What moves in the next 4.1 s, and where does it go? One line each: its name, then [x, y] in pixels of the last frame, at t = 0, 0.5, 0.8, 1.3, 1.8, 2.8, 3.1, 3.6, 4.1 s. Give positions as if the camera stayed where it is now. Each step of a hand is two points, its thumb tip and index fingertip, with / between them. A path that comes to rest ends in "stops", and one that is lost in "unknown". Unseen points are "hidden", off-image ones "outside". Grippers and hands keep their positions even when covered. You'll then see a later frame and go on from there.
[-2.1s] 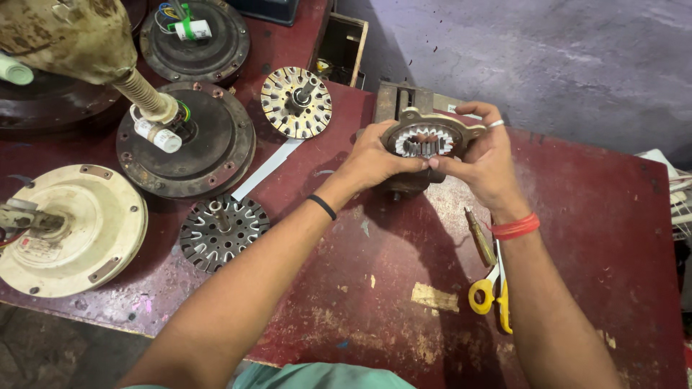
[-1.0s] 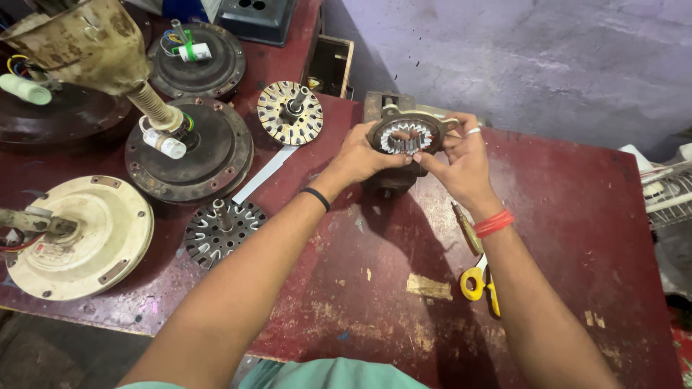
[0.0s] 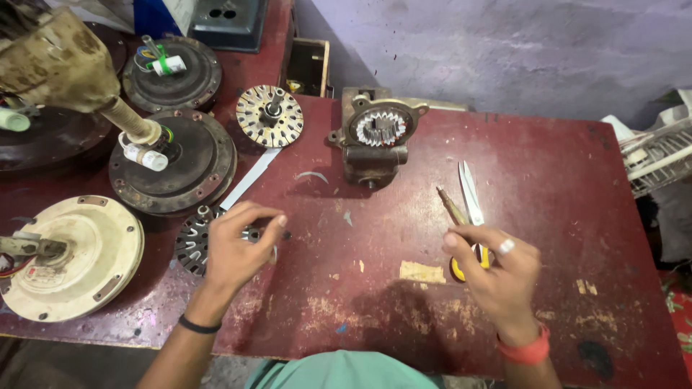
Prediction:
long white paper strip: [250, 178] [250, 178] [241, 192] [287, 203] [313, 215] [331, 169] [292, 175] [275, 195] [274, 184]
yellow-handled scissors: [475, 217] [475, 217] [475, 217] [475, 217] [475, 217] [475, 217] [475, 217] [470, 229] [472, 239]
left hand: [283, 217]/[281, 210] [305, 208]/[311, 194] [294, 191]/[274, 155] [305, 207]/[312, 193] [321, 199]/[319, 175] [327, 186]/[341, 197] [329, 193]/[330, 191] [315, 181]/[320, 179] [314, 171]/[316, 172]
right hand: [452, 234]/[456, 227] [477, 295]/[483, 285] [469, 290]/[472, 283] [372, 231]/[374, 219] [356, 204]/[357, 179] [349, 199]/[347, 190] [440, 225]/[442, 202] [461, 266]/[490, 247] [478, 272]/[500, 255]

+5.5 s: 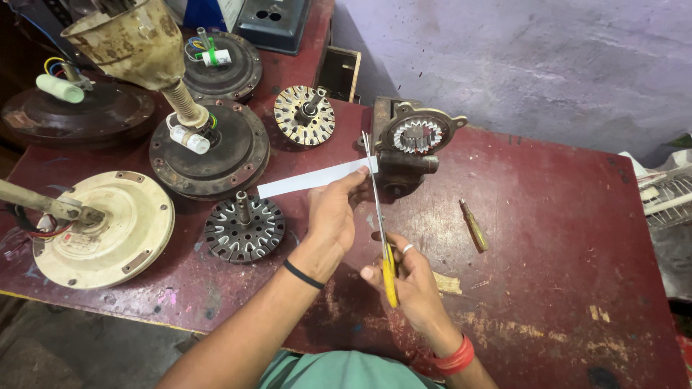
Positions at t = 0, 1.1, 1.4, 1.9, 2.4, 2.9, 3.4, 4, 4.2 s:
long white paper strip: [317, 178] [319, 187] [319, 188] [320, 189] [322, 193] [312, 206] [309, 189] stops
yellow-handled scissors: [383, 232] [383, 233] [383, 234] [386, 235] [386, 241] [389, 256] [529, 231] [519, 243] [519, 243]
small white paper piece: hidden hidden hidden hidden hidden [381, 205] [381, 205] [384, 208] [413, 211]
left hand: [361, 172]/[363, 168] [362, 176]/[360, 173] [364, 177]/[357, 176] [365, 179]/[357, 176] [363, 187]/[360, 184] [352, 202]/[351, 199] [381, 212]/[374, 192] [387, 211]/[385, 204] [407, 211]/[401, 203]
right hand: [363, 272]/[373, 237] [364, 268]/[372, 238] [364, 270]/[372, 239] [366, 272]/[373, 244] [365, 274]/[371, 250] [370, 291]/[378, 269] [512, 256]/[540, 236] [487, 231]/[502, 213] [427, 221]/[432, 198]

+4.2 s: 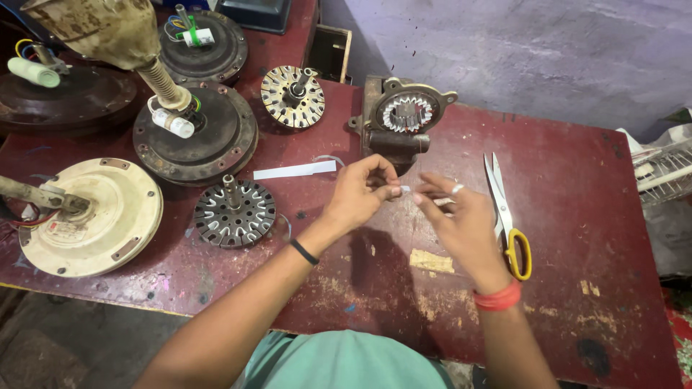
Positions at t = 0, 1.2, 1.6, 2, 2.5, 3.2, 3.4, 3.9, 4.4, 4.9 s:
small white paper piece: [404, 189] [403, 182] [401, 190] [407, 192] [403, 192] [387, 208] [390, 200] [401, 194] [396, 192] [426, 165]
left hand: [398, 190]/[392, 182] [403, 182]/[401, 191] [403, 187]/[399, 196] [401, 194]/[403, 186] [397, 188]/[392, 185] [382, 207]/[381, 209] [389, 197]/[388, 205] [399, 194]/[396, 188] [395, 188]/[393, 196] [393, 158]/[373, 132]
right hand: [417, 199]/[423, 176] [405, 190]/[409, 179] [406, 195]/[406, 187] [412, 192]/[411, 184] [407, 196]/[406, 184] [393, 211]/[389, 202] [393, 206]/[394, 195] [406, 196]/[410, 188] [399, 199]/[402, 190] [428, 170]/[433, 162]

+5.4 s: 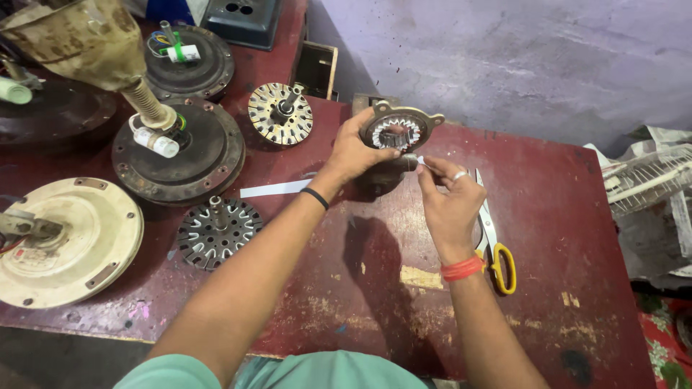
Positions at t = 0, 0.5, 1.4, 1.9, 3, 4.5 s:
small white paper piece: [419, 160] [406, 150] [388, 180] [400, 169] [419, 213] hidden
left hand: [400, 154]/[391, 109] [386, 153]/[394, 119] [384, 180]/[385, 176] [381, 166]/[364, 158] [413, 225]/[403, 212] [373, 146]/[377, 136]
right hand: [421, 166]/[427, 156] [405, 157]/[414, 145] [391, 186]/[395, 173] [404, 174]/[408, 168] [428, 185]/[423, 165] [404, 166]/[407, 160]

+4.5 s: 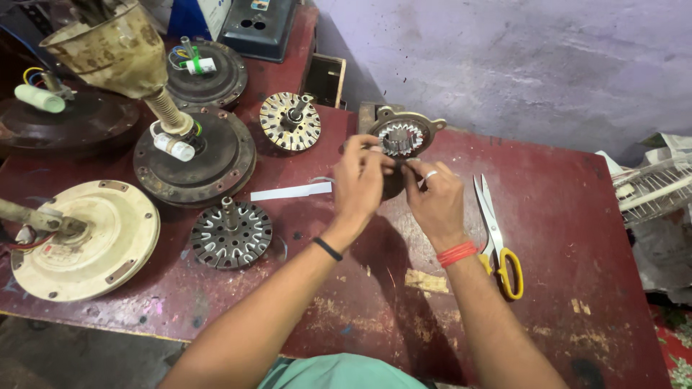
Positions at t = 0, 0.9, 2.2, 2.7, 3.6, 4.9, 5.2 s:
left hand: [375, 151]/[379, 141] [396, 136]/[390, 128] [394, 127]/[388, 136] [390, 128]/[384, 137] [396, 136]/[393, 141] [409, 173]/[404, 153] [407, 166]/[394, 152]
right hand: [406, 169]/[409, 164] [405, 152]/[414, 159] [402, 161]/[405, 154] [407, 165]/[411, 159] [404, 162]/[406, 155] [413, 163]/[412, 136] [421, 161]/[411, 132]

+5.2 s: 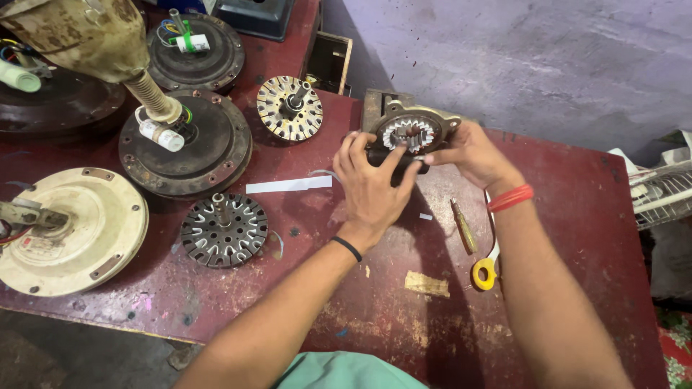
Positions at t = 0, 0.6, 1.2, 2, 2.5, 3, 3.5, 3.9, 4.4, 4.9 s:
left hand: [415, 166]/[403, 150] [411, 160]/[410, 152] [425, 162]/[416, 157] [425, 155]/[416, 160] [420, 167]/[417, 159] [416, 176]/[415, 159] [411, 160]/[384, 157] [409, 159]/[390, 128] [407, 160]/[407, 139] [409, 161]/[409, 138]
right hand: [430, 159]/[422, 127] [415, 114]/[412, 124] [409, 120]/[405, 124] [408, 111]/[408, 123] [410, 111]/[411, 120] [408, 114]/[410, 119] [406, 108]/[405, 123] [406, 110]/[403, 125] [451, 126]/[442, 112] [427, 158]/[437, 113]

